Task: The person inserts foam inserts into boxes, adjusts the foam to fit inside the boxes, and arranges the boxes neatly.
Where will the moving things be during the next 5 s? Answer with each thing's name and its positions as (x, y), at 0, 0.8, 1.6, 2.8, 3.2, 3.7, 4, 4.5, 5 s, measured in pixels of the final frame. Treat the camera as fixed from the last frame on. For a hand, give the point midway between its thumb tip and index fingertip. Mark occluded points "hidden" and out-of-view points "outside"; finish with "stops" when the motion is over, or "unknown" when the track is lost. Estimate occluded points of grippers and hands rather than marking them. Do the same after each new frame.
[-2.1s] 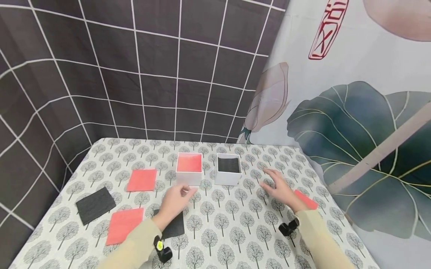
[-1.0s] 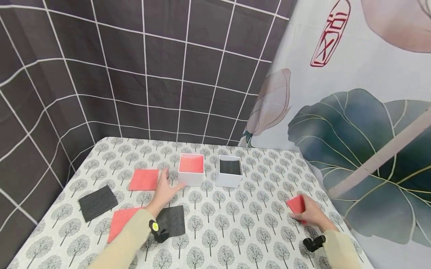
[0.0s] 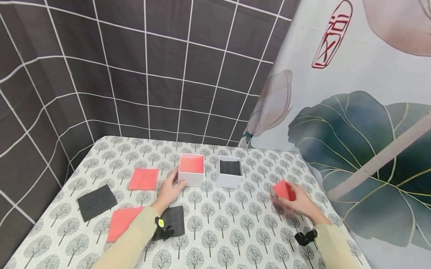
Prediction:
red foam square: (284, 191) (230, 169) (199, 161) (191, 162) stops
left hand: (185, 173) (184, 173) (184, 174) (185, 174) (185, 174) (185, 174) (185, 174) (184, 172) (170, 168)
right hand: (287, 190) (231, 170) (198, 161) (191, 164) (192, 163) (204, 161) (203, 162) (201, 164) (200, 168)

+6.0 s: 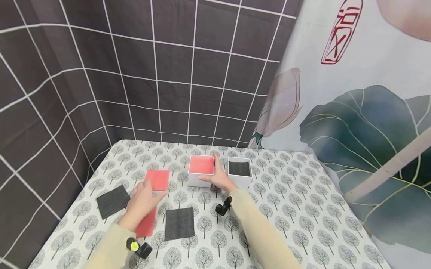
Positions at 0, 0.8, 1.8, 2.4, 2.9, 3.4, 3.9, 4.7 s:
red foam square: (146, 223) (145, 219) (147, 213) (152, 204) (163, 195) (176, 183) (189, 175) (200, 166)
left hand: (160, 185) (145, 223) (143, 217) (152, 205) (165, 195) (178, 185) (191, 177) (205, 167)

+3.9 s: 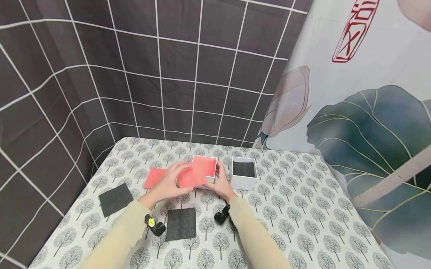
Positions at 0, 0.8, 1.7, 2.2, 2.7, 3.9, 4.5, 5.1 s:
red foam square: (191, 176) (203, 167) (206, 166) (208, 167) (210, 167) (202, 166) stops
red foam square: (155, 178) (155, 178) (155, 178) (155, 178) (155, 178) (155, 178) (155, 178) (165, 178)
left hand: (194, 177) (208, 167) (209, 167) (214, 168) (213, 170) (201, 161) (177, 170) (167, 178)

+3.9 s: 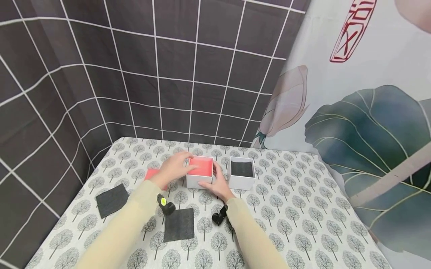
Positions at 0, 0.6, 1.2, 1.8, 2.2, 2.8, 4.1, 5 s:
red foam square: (152, 173) (152, 173) (162, 179) (161, 179) (164, 174) (173, 169) (199, 166) (205, 167)
left hand: (199, 162) (175, 170) (165, 179) (164, 180) (168, 173) (178, 167) (204, 166) (212, 167)

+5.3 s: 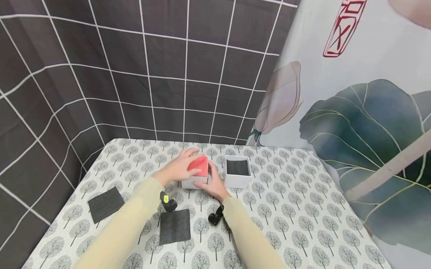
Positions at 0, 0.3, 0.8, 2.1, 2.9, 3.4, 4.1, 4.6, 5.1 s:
left hand: (205, 163) (202, 167) (203, 167) (203, 169) (195, 172) (184, 198) (180, 226) stops
right hand: (202, 171) (202, 171) (202, 171) (202, 171) (206, 180) (218, 192) (247, 188) (251, 174) (246, 171)

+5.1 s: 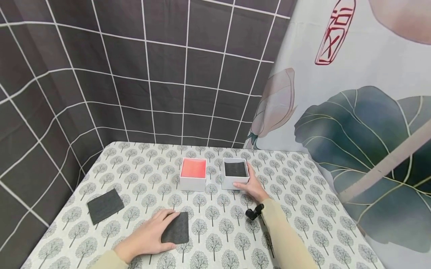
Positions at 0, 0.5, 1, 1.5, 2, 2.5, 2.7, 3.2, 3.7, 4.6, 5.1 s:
black foam square: (176, 228) (181, 221) (187, 214) (197, 206) (209, 200) (223, 190) (225, 185) (230, 175) (234, 171) stops
left hand: (180, 229) (184, 223) (192, 218) (200, 211) (213, 204) (226, 194) (229, 189) (233, 179) (238, 173) (237, 168) (228, 168)

